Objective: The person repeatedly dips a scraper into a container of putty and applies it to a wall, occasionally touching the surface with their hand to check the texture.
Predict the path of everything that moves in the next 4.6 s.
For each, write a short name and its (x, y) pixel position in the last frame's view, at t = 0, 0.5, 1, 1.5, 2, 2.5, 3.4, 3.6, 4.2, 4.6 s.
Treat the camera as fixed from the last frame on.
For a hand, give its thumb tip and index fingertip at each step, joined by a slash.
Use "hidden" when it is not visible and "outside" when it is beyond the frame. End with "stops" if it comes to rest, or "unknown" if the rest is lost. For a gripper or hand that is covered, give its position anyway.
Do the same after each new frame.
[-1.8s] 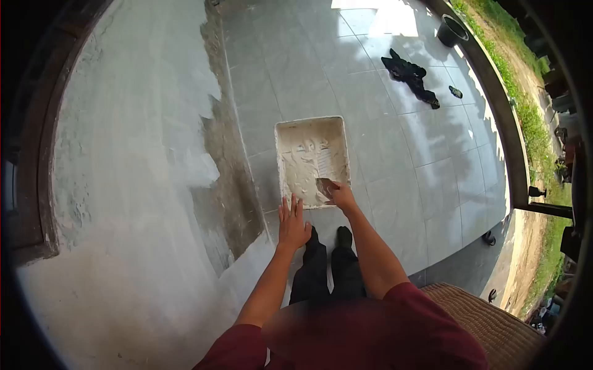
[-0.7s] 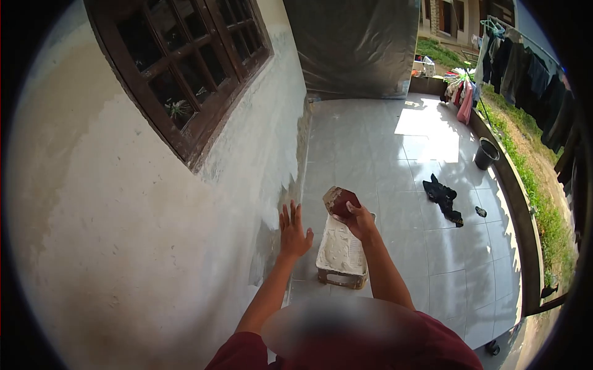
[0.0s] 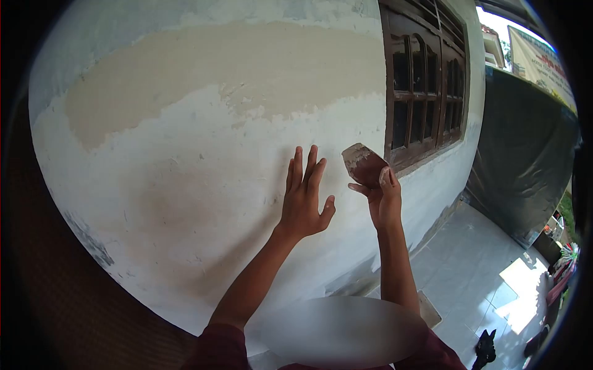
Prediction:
red plastic putty scraper: (365, 166) (263, 131) (256, 122) (247, 113) (248, 114) (253, 123) (264, 129) (261, 115) (263, 117) (267, 125)
left hand: (329, 195)/(322, 158) (205, 187)/(181, 151) (175, 191)/(150, 162) stops
right hand: (385, 165)/(368, 156) (251, 148)/(251, 123) (240, 138)/(244, 114) (233, 132)/(237, 106) (235, 136)/(238, 109) (239, 145)/(245, 116) (245, 148)/(255, 120) (244, 134)/(254, 105) (245, 139)/(256, 110) (251, 144)/(262, 116)

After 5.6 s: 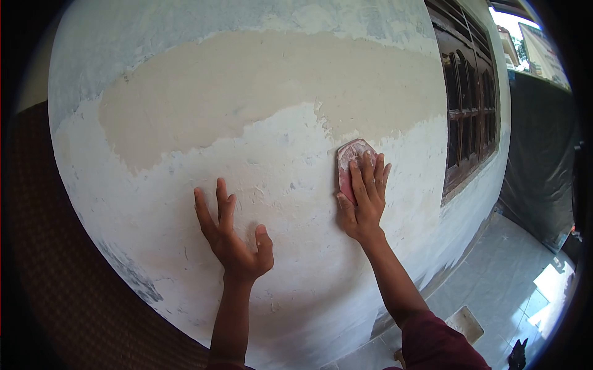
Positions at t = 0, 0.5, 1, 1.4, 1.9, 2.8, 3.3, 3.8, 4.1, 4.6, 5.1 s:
red plastic putty scraper: (357, 168) (348, 148) (344, 132) (351, 169) (358, 148) (350, 144) (346, 140) (357, 156) (355, 138) (371, 140) (370, 183)
right hand: (337, 190)/(351, 159) (329, 171)/(339, 140) (328, 159)/(337, 126) (333, 193)/(340, 163) (338, 168)/(347, 138) (328, 167)/(336, 137) (328, 167)/(336, 136) (338, 179)/(341, 153) (335, 160)/(341, 133) (346, 162)/(355, 133) (352, 199)/(361, 173)

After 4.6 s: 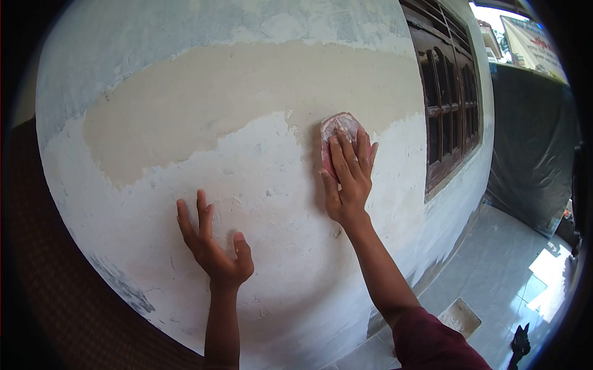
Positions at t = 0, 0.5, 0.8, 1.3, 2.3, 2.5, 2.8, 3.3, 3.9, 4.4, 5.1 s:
red plastic putty scraper: (343, 143) (346, 185) (341, 125) (354, 192) (471, 234) (488, 258) (501, 291) (468, 350) (440, 352) (442, 355) (435, 344)
left hand: (236, 232)/(211, 205) (235, 233)/(209, 206) (236, 232)/(211, 206) (239, 236)/(210, 210) (423, 260)/(422, 234) (449, 271)/(452, 245) (468, 291)/(476, 269) (445, 332)/(455, 317) (420, 349)/(432, 339) unknown
right hand: (319, 166)/(327, 138) (329, 202)/(336, 177) (324, 147)/(332, 119) (339, 210)/(343, 187) (465, 248)/(469, 232) (482, 266)/(486, 252) (494, 298)/(500, 286) (465, 349)/(470, 346) (434, 353)/(438, 347) (436, 359)/(437, 352) (428, 346)/(433, 339)

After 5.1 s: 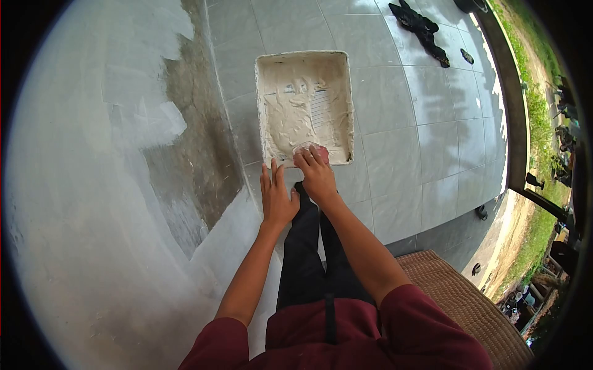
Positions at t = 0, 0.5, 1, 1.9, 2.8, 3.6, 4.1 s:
red plastic putty scraper: (311, 154) (344, 156) (374, 167) hidden hidden hidden hidden
left hand: (292, 191)/(282, 164) (290, 195)/(278, 168) (275, 200)/(247, 168) unknown
right hand: (305, 169)/(299, 154) (345, 164)/(338, 152) (390, 169)/(373, 151) unknown

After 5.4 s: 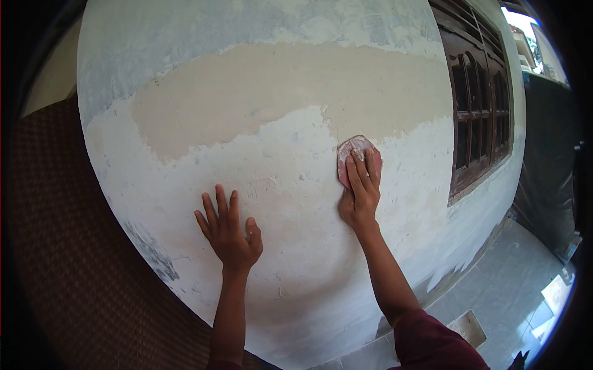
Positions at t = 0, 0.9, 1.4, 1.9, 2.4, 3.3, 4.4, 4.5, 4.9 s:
red plastic putty scraper: (358, 161) (368, 151) (363, 154) (361, 154) (364, 152) (369, 168) (366, 169) (363, 148) (378, 168)
right hand: (355, 179)/(348, 156) (366, 175)/(360, 149) (362, 176)/(355, 151) (364, 176)/(355, 153) (367, 175)/(358, 151) (366, 184)/(361, 159) (362, 188)/(358, 162) (361, 174)/(356, 143) (375, 185)/(372, 158)

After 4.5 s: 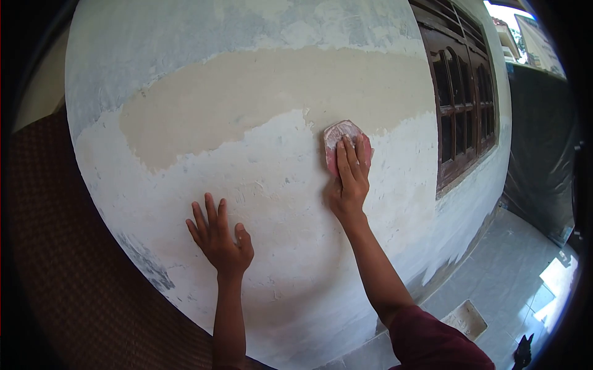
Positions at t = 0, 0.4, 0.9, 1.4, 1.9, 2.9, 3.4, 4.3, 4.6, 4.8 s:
red plastic putty scraper: (347, 148) (362, 166) (366, 164) (362, 175) (367, 179) (370, 180) (465, 225) (527, 283) (508, 311) (493, 327)
right hand: (346, 173)/(339, 143) (360, 183)/(355, 157) (363, 184)/(361, 153) (360, 188)/(358, 163) (365, 199)/(361, 171) (375, 195)/(364, 173) (462, 238)/(466, 216) (521, 291)/(528, 278) (503, 316)/(510, 307) (489, 330)/(496, 322)

